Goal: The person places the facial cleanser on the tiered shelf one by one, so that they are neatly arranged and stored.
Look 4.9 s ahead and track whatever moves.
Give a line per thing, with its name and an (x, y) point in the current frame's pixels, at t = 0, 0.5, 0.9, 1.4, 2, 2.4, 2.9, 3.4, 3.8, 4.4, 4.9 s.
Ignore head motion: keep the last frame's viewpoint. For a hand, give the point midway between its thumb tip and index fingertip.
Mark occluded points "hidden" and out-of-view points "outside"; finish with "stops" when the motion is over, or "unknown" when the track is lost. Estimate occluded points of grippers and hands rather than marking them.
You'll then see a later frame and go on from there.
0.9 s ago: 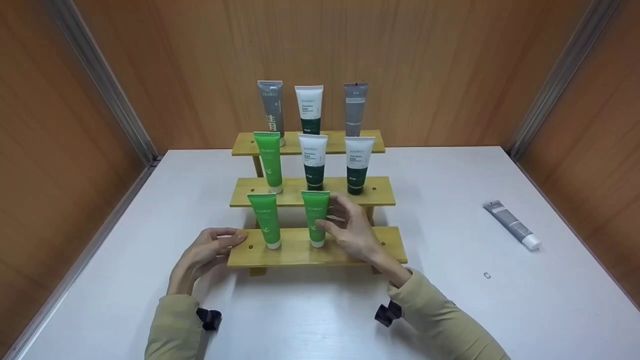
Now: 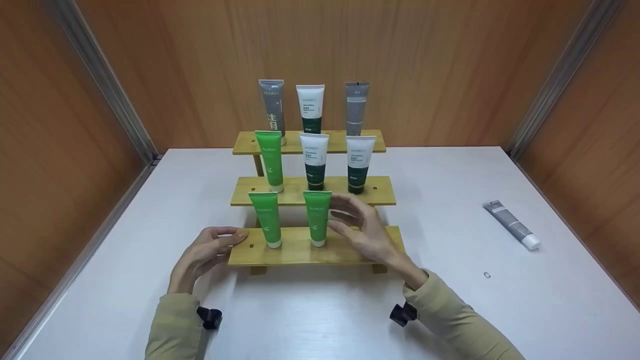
right hand: (324, 210) (391, 205) (447, 206) (458, 218) (453, 224) (445, 222) (443, 224) (438, 224) (437, 224) (440, 224) (465, 219)

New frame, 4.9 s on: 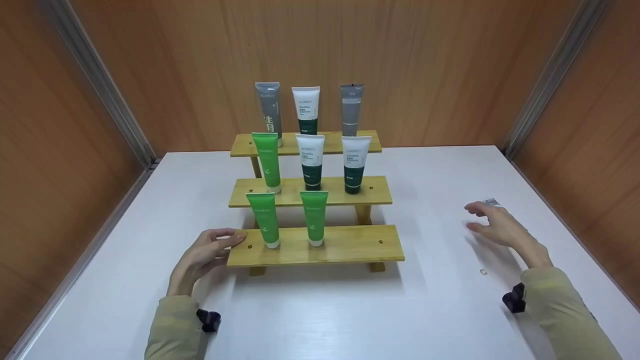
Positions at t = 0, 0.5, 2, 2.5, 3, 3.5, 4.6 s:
gray facial cleanser tube with white cap: (498, 208) (502, 217) (474, 235) (465, 227) (444, 219) (428, 211) (379, 210)
right hand: (461, 217) (484, 217) (471, 234) (461, 229) (437, 220) (417, 208) (366, 205)

